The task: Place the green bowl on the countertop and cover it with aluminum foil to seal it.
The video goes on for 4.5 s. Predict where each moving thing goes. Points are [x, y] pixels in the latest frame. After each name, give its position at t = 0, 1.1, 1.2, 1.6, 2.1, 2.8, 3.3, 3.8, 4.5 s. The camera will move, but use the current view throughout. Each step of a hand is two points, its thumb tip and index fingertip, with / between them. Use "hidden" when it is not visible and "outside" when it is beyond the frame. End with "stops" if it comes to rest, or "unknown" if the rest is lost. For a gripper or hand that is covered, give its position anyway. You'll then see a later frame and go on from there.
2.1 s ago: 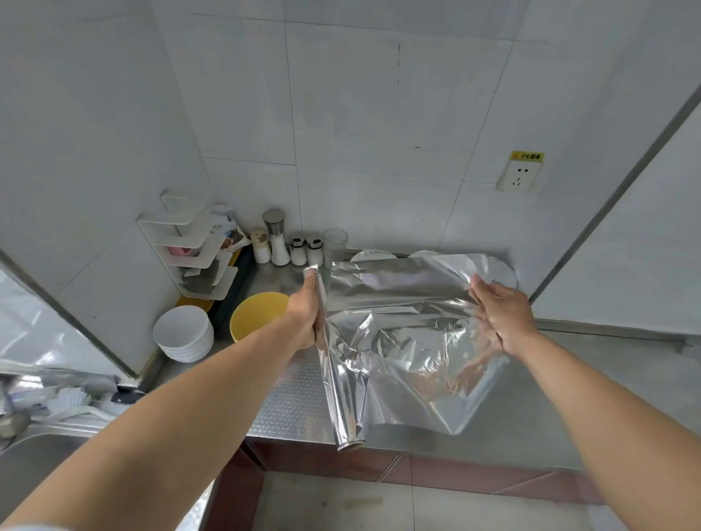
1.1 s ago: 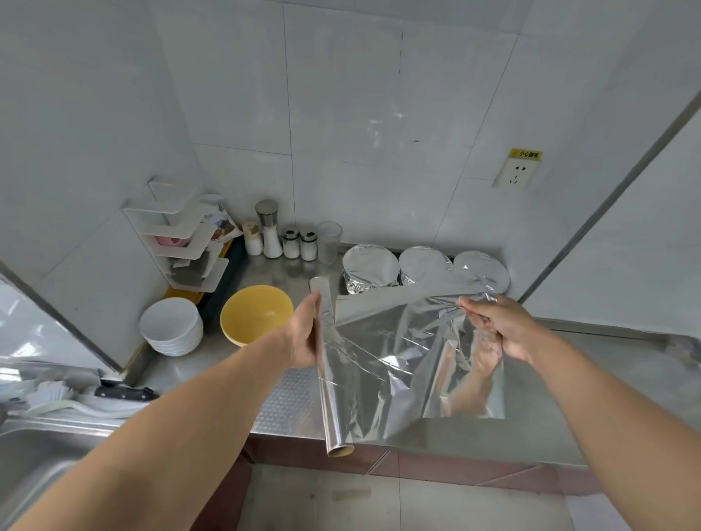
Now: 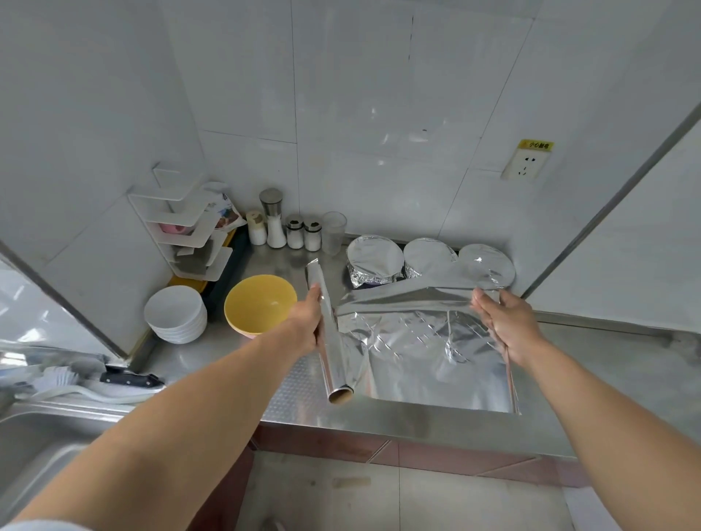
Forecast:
aluminum foil roll: [328, 331] [309, 325] [309, 336] [310, 375] [296, 369] stops
aluminum foil sheet: [427, 345] [467, 332] [468, 334] [464, 322] [415, 343] [381, 361] [387, 379] [386, 357] [375, 340]
left hand: [322, 283]/[332, 309] [294, 279]/[307, 307] [309, 288]/[318, 318] [322, 352]/[313, 346] [313, 350]/[296, 339] [344, 330]/[334, 335] [345, 358]/[334, 362] [336, 323]/[333, 331] [315, 297]/[314, 307]
right hand: [480, 290]/[480, 303] [524, 291]/[529, 295] [527, 289]/[530, 295] [522, 268]/[521, 278] [473, 300]/[472, 316] [445, 327]/[438, 339] [448, 372]/[448, 373] [446, 327]/[443, 337] [445, 295]/[445, 306]

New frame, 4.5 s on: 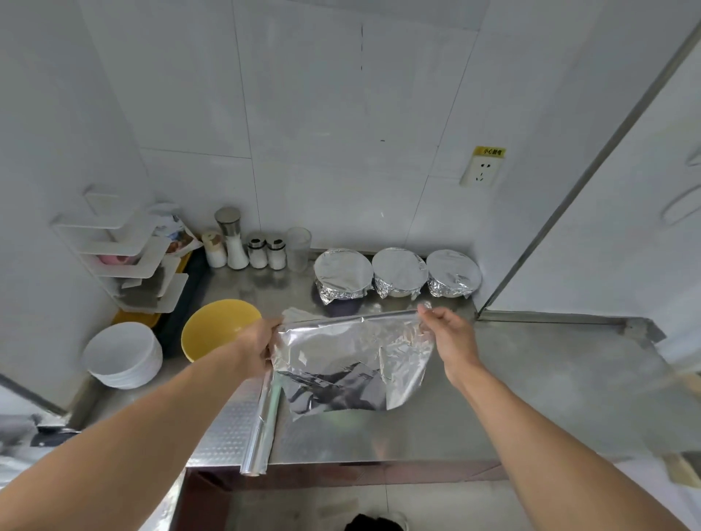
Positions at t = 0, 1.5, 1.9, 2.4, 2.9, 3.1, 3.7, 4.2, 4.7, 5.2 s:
aluminum foil sheet: [350, 361] [359, 352] [366, 351] [366, 364] [373, 358] [375, 360] [370, 363] [374, 356] [377, 345] [347, 358]
left hand: [282, 321]/[283, 332] [301, 315]/[295, 311] [310, 339]/[294, 328] [363, 313]/[343, 327] [352, 305]/[324, 317] [350, 307]/[325, 318] [317, 277]/[374, 306] [344, 342]/[343, 346] [330, 362]/[331, 354] [353, 361]/[339, 336]
right hand: [418, 307]/[419, 319] [424, 300]/[432, 297] [413, 294]/[424, 286] [400, 299]/[404, 305] [418, 312]/[417, 315] [418, 310]/[418, 313] [418, 302]/[415, 307] [423, 298]/[420, 304] [420, 272]/[424, 276] [378, 288]/[373, 272]

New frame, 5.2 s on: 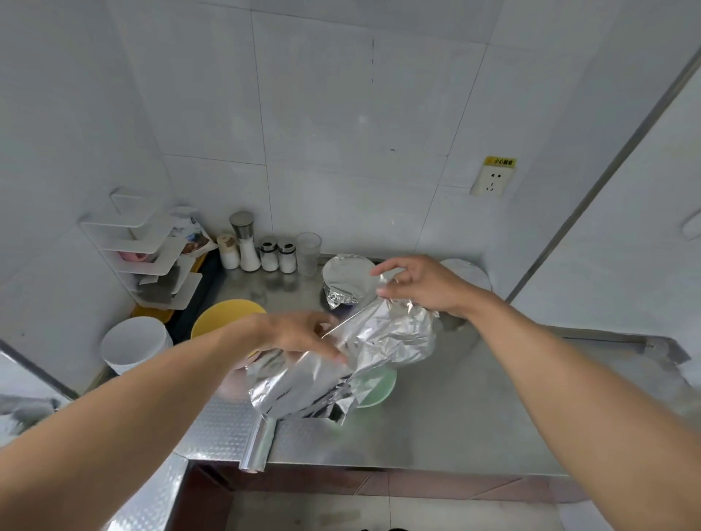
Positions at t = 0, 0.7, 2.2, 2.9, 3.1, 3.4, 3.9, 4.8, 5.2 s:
aluminum foil sheet: [345, 359] [369, 345] [357, 312] [322, 326] [340, 320] [370, 327] [344, 343] [358, 361] [357, 360]
left hand: [349, 362]/[339, 338] [302, 298]/[296, 278] [294, 277]/[293, 282] [368, 276]/[361, 279] [356, 302]/[348, 305] [304, 323]/[309, 326] [345, 284]/[333, 301] [300, 288]/[299, 274] [301, 291]/[309, 290]
right hand: [378, 292]/[374, 276] [420, 294]/[417, 279] [429, 281]/[428, 282] [382, 249]/[382, 252] [399, 243]/[398, 243] [426, 246]/[423, 246] [401, 276]/[399, 278] [414, 305]/[414, 293] [415, 307]/[414, 304]

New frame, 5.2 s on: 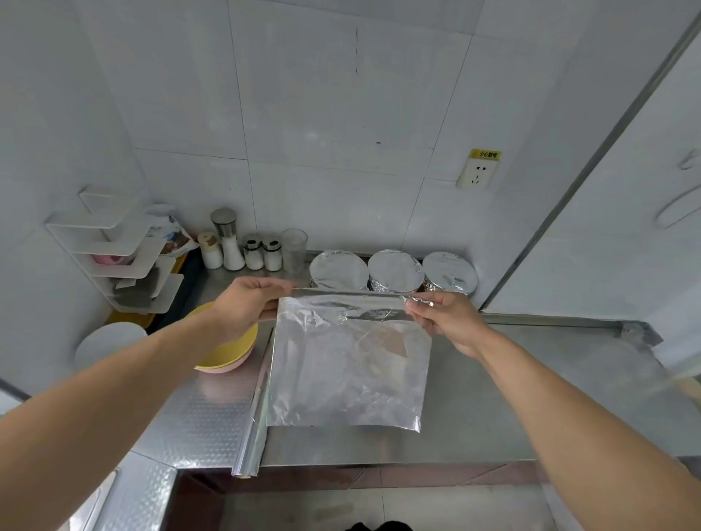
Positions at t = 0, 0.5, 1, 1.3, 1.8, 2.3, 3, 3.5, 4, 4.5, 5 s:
aluminum foil sheet: [350, 359] [355, 351] [356, 351] [358, 343] [364, 356] [353, 344] [352, 367] [338, 383] [332, 385] [326, 418] [347, 371]
left hand: [290, 291]/[299, 289] [296, 297]/[295, 300] [295, 296]/[295, 304] [295, 303]/[298, 305] [296, 302]/[294, 306] [290, 303]/[288, 308] [308, 297]/[305, 305] [327, 295]/[327, 297] [294, 294]/[294, 298] [297, 383]/[295, 383] [312, 339]/[304, 351]
right hand: [406, 303]/[405, 300] [404, 300]/[406, 293] [416, 291]/[415, 298] [418, 288]/[415, 282] [428, 287]/[422, 277] [426, 282]/[423, 278] [384, 312]/[391, 321] [332, 315]/[343, 322] [393, 342]/[393, 346] [391, 373]/[393, 379] [399, 341]/[409, 339]

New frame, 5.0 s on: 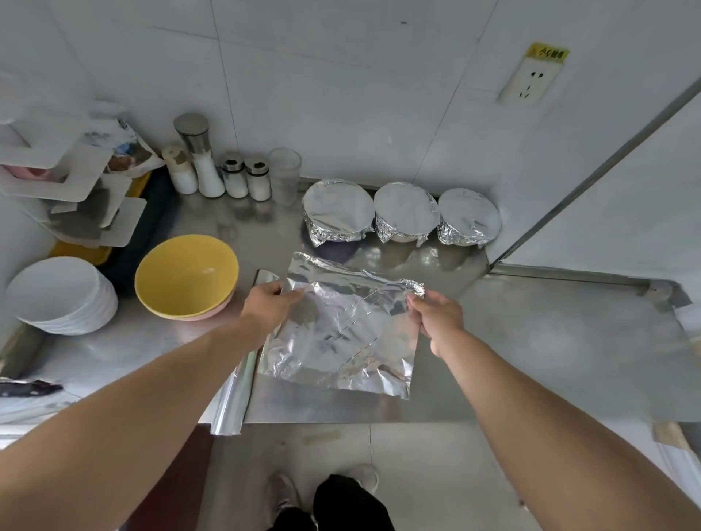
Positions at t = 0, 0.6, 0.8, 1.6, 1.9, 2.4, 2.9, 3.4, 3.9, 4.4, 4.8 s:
left hand: [304, 288]/[294, 302] [295, 299]/[291, 320] [297, 305]/[283, 322] [338, 315]/[334, 283] [329, 318]/[323, 281] [342, 309]/[326, 274] [334, 309]/[328, 274] [339, 309]/[324, 277] [344, 313]/[312, 282] [359, 369]/[316, 282] [340, 364]/[304, 282]
right hand: [407, 294]/[417, 292] [409, 294]/[416, 293] [409, 288]/[425, 285] [365, 298]/[363, 275] [384, 305]/[402, 287] [375, 294]/[382, 269] [341, 289]/[339, 268] [367, 291]/[368, 273] [362, 310]/[386, 290] stops

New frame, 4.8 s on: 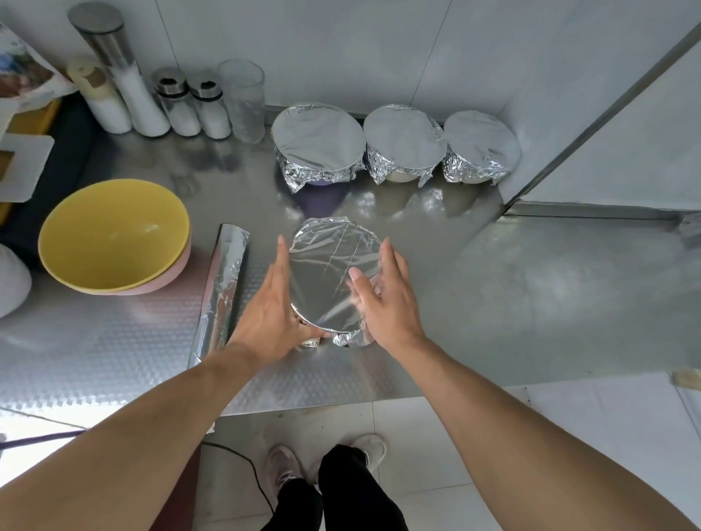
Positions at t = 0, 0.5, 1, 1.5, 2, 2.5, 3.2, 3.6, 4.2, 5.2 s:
aluminum foil sheet: [333, 279] [343, 277] [339, 282] [346, 271] [349, 278] [353, 281] [366, 282] [366, 283] [361, 277] [342, 295]
green bowl: [333, 281] [343, 279] [339, 283] [348, 273] [349, 279] [353, 282] [366, 283] [366, 284] [361, 279] [342, 295]
left hand: [335, 337]/[278, 234] [334, 331]/[282, 246] [334, 331]/[291, 267] [347, 319]/[307, 270] [345, 319]/[303, 268] [364, 317]/[307, 220] [396, 325]/[338, 226] [398, 326]/[340, 227] [407, 307]/[318, 236] [381, 332]/[330, 233]
right hand: [354, 269]/[387, 239] [279, 270]/[288, 221] [319, 238]/[334, 210] [336, 272]/[369, 234] [313, 222]/[312, 229] [339, 223]/[333, 224] [367, 223]/[360, 224] [398, 239]/[389, 236] [409, 258]/[397, 276] [346, 229]/[338, 232]

